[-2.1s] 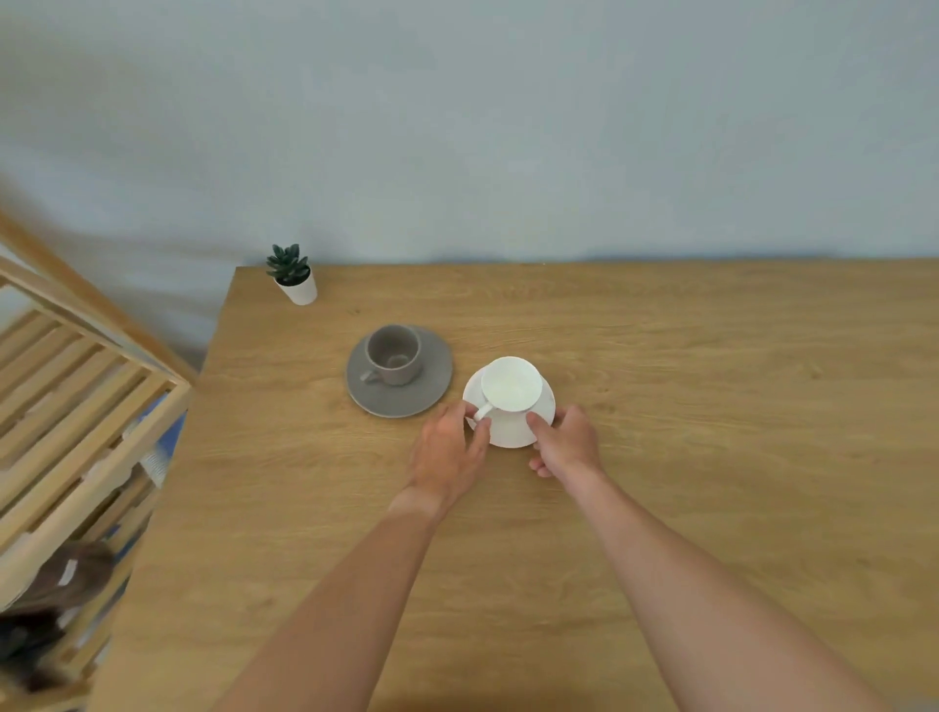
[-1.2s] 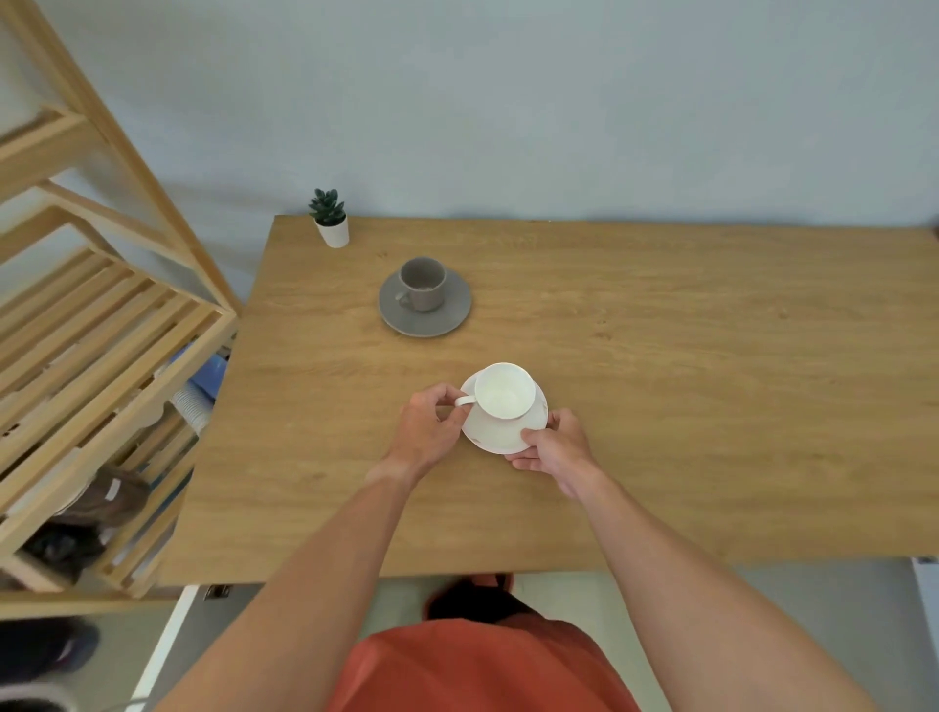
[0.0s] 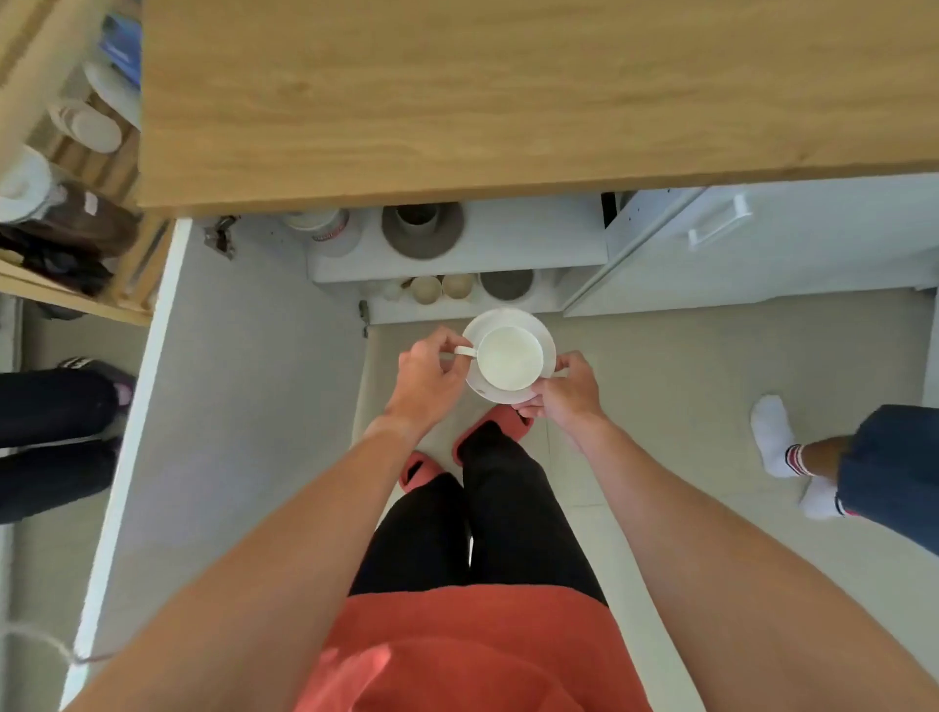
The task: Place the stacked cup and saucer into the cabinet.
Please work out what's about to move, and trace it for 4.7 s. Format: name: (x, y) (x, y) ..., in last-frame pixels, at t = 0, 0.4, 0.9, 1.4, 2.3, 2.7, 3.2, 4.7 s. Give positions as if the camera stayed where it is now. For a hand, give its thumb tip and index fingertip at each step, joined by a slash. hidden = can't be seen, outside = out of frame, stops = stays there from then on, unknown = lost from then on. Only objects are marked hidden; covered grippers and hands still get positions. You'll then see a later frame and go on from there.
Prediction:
white cup and saucer: (509, 355) (509, 291) (509, 211) (516, 168) hidden hidden hidden hidden
left hand: (459, 351)/(468, 353) (473, 288)/(479, 287) (483, 211)/(481, 214) (495, 172)/(492, 182) (464, 277)/(456, 242) (402, 214)/(395, 169) outside outside
right hand: (528, 390)/(543, 368) (523, 312)/(534, 298) (529, 234)/(532, 227) (538, 193)/(542, 190) (528, 305)/(546, 274) (515, 198)/(526, 162) outside outside

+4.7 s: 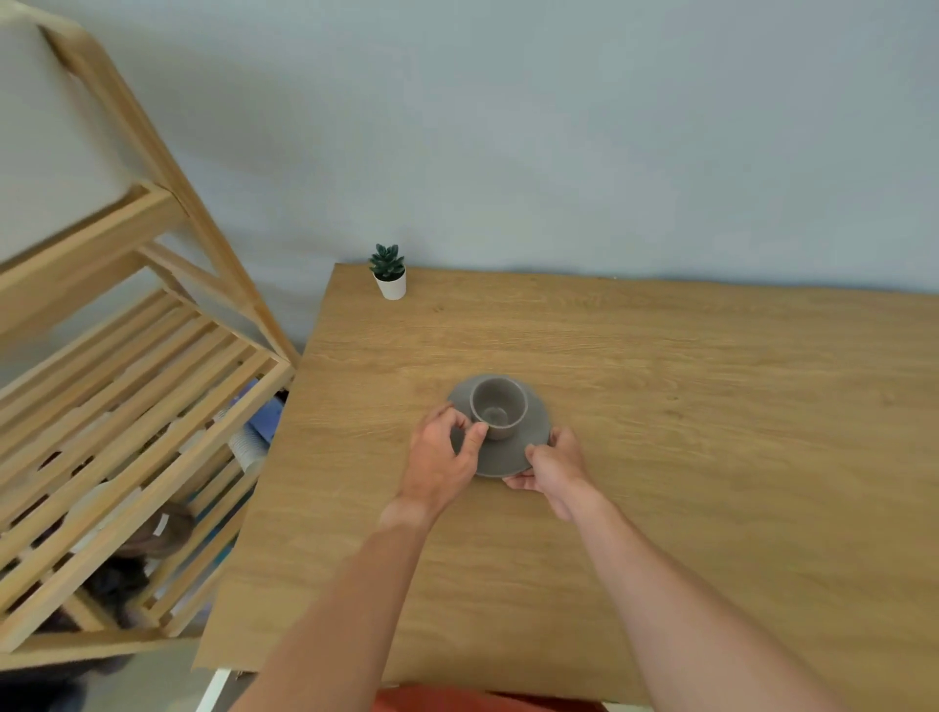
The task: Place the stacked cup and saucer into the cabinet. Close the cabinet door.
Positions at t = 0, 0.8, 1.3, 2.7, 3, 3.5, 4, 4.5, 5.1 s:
grey cup and saucer: (499, 418) outside outside (531, 584) (531, 573) (531, 573) (531, 582) stops
left hand: (483, 426)/(470, 443) outside outside (516, 600)/(514, 613) (517, 588)/(515, 597) (519, 587)/(515, 594) (520, 588)/(515, 592) (494, 687)/(481, 649) outside
right hand: (530, 450)/(533, 437) outside outside (554, 608)/(556, 602) (553, 596)/(552, 592) (550, 590)/(559, 587) (559, 585)/(575, 586) (541, 699)/(560, 666) outside

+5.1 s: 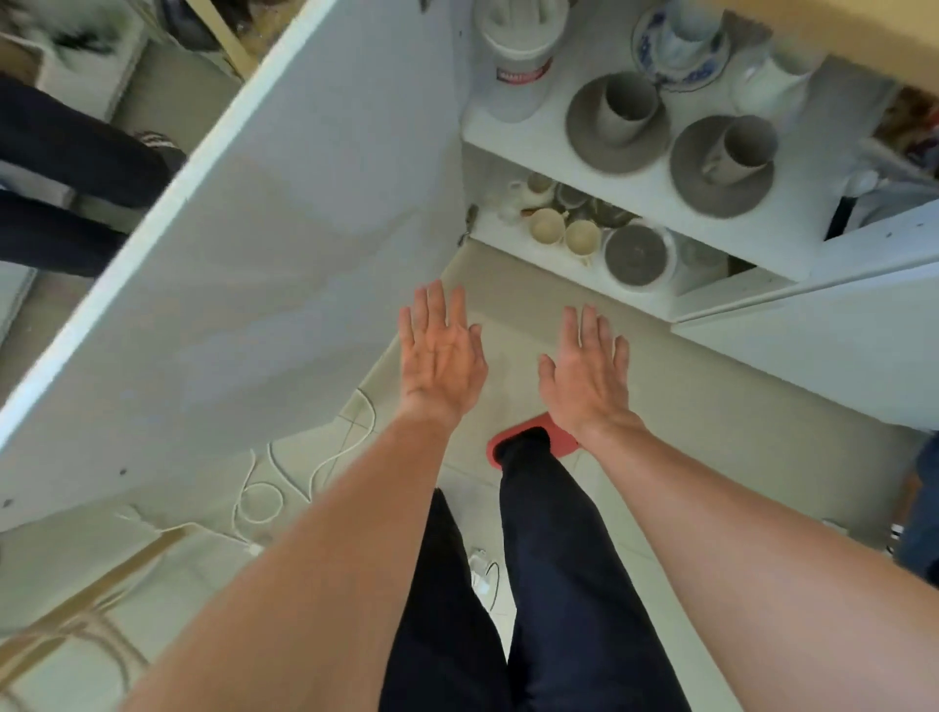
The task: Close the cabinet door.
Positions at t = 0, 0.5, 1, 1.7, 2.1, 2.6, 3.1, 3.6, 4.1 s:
white cabinet door: (271, 264) (271, 264) (203, 321) (395, 371) (636, 334) (822, 233) outside hidden hidden
left hand: (470, 324)/(450, 281) (218, 447)/(182, 368) (69, 487)/outside (373, 570)/(385, 508) (696, 537)/(695, 450) (900, 375)/outside outside outside outside
right hand: (547, 353)/(574, 305) (318, 421)/(342, 322) (239, 556)/(243, 457) (533, 643)/(593, 570) (840, 609)/(897, 546) outside outside outside outside

